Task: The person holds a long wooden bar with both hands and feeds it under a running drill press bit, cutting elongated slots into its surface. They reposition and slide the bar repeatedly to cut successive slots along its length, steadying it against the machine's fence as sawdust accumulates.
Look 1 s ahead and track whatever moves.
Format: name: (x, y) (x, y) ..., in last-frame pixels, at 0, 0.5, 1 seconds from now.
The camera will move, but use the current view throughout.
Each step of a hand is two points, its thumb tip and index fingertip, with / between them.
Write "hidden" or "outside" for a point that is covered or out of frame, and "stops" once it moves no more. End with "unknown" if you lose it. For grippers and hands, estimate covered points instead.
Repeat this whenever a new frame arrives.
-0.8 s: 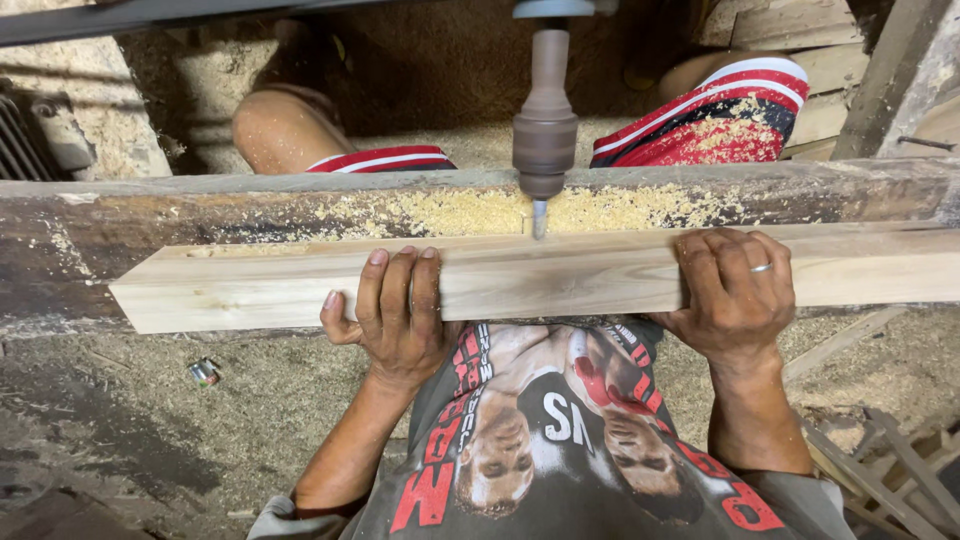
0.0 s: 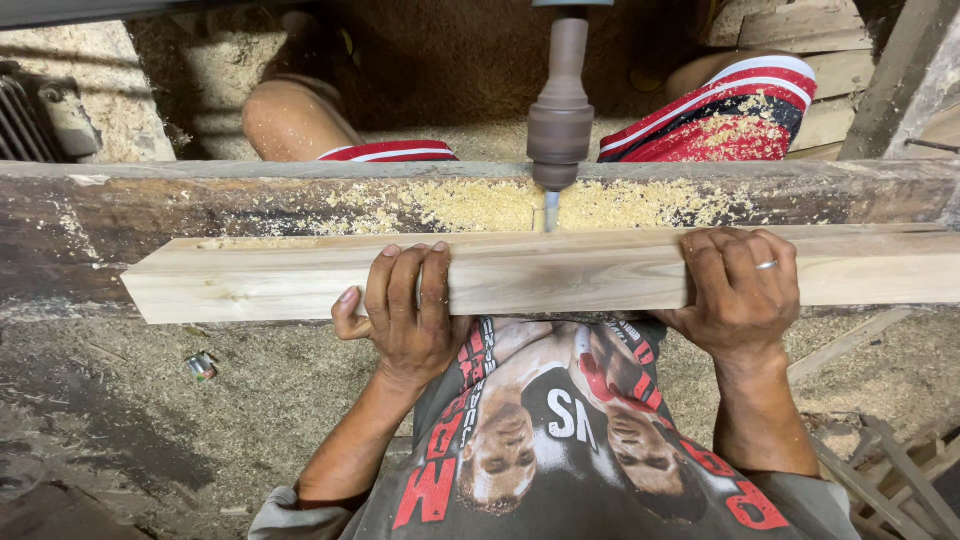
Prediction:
right hand: (637, 275)/(687, 238) (655, 256)/(690, 232) (634, 257)/(690, 224)

